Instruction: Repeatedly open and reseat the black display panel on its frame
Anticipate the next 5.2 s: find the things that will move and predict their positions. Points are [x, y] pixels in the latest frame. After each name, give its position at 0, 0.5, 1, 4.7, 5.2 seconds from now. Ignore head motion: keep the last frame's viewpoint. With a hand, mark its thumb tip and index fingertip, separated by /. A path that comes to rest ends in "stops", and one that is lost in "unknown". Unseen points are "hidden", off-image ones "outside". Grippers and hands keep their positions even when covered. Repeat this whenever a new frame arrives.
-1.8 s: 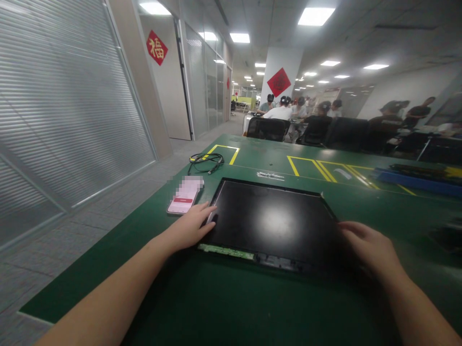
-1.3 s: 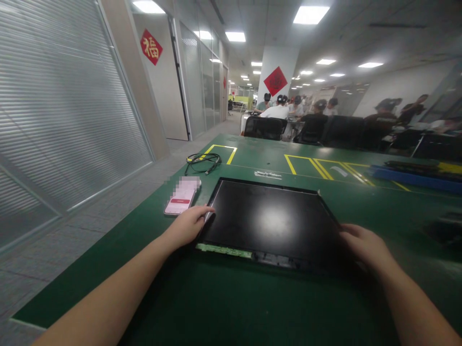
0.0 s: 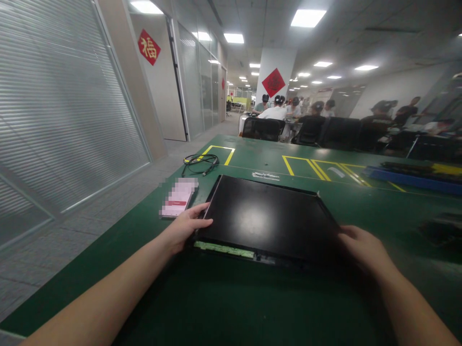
black display panel: [267, 216] [268, 215] [268, 215] [381, 217] [369, 214]
left hand: [216, 222]/[215, 203] [217, 220]/[216, 201] [218, 220]/[217, 200] [224, 244]/[228, 223] [227, 245]/[228, 224]
right hand: [338, 232]/[335, 231] [337, 233]/[334, 231] [337, 233]/[334, 231] [399, 231]/[415, 232] [388, 241]/[394, 239]

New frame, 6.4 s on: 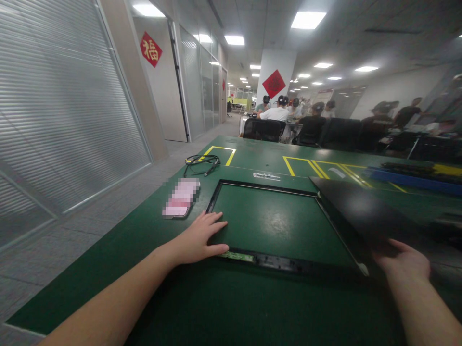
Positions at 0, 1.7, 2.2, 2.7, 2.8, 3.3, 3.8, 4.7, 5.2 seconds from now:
black display panel: [367, 213] [284, 207] [257, 201] [266, 207] [267, 208] [269, 214] stops
left hand: [229, 249]/[229, 225] [202, 204]/[212, 185] [194, 200]/[203, 178] [208, 209]/[213, 192] [211, 212]/[215, 195] [216, 217]/[219, 200] [216, 217]/[219, 200] [216, 219]/[218, 202] [215, 220]/[218, 204]
right hand: [385, 243]/[395, 238] [364, 223]/[369, 222] [339, 226]/[332, 217] [343, 225]/[347, 221] [344, 226]/[346, 223] [346, 226]/[347, 226] [342, 229]/[340, 230] [341, 229]/[338, 235] [340, 228]/[338, 234]

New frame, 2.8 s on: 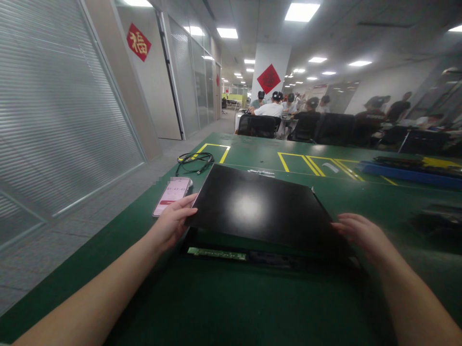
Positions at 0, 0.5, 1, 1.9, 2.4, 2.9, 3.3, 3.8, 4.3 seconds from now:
left hand: [202, 211]/[206, 194] [207, 216]/[211, 198] [208, 216]/[211, 199] [207, 218]/[210, 201] [207, 219]/[210, 202] [206, 219]/[210, 200] [206, 219]/[209, 200] [207, 216]/[208, 202] [208, 215]/[209, 204]
right hand: [336, 220]/[339, 217] [338, 220]/[339, 220] [335, 223]/[333, 224] [334, 223]/[331, 229] stops

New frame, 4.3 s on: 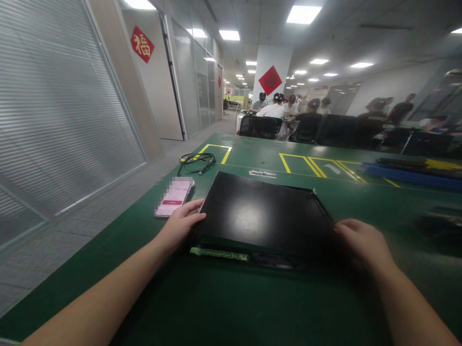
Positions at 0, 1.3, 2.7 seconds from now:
left hand: [211, 215]/[211, 204] [204, 224]/[207, 215] [207, 226]/[209, 217]

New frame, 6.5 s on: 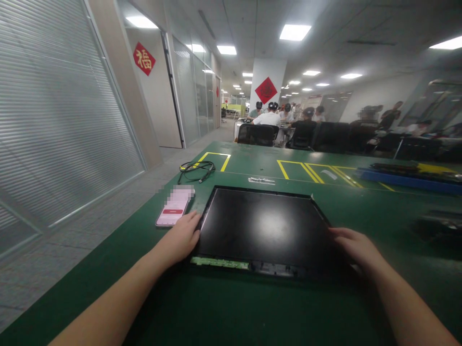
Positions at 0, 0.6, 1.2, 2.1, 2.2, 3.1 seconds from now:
left hand: [198, 230]/[205, 218] [200, 219]/[207, 216] [202, 218]/[202, 208] [213, 221]/[204, 206] [214, 220]/[207, 206] [213, 220]/[212, 209]

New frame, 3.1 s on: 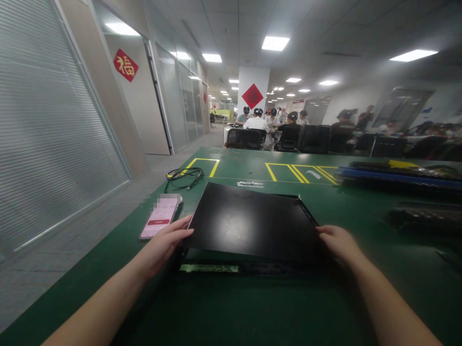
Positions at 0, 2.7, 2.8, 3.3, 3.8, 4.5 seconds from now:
black display panel: [253, 222] [355, 213] [357, 216] [351, 216] [347, 216] [345, 214]
left hand: [199, 228]/[199, 216] [205, 239]/[209, 223] [213, 262]/[216, 235] [211, 283]/[219, 244] [210, 282]/[219, 243] [216, 271]/[220, 242]
right hand: [319, 237]/[312, 231] [371, 223]/[385, 226] [372, 226]/[384, 226] [359, 226]/[372, 226] [355, 233]/[365, 232] [353, 234]/[363, 232]

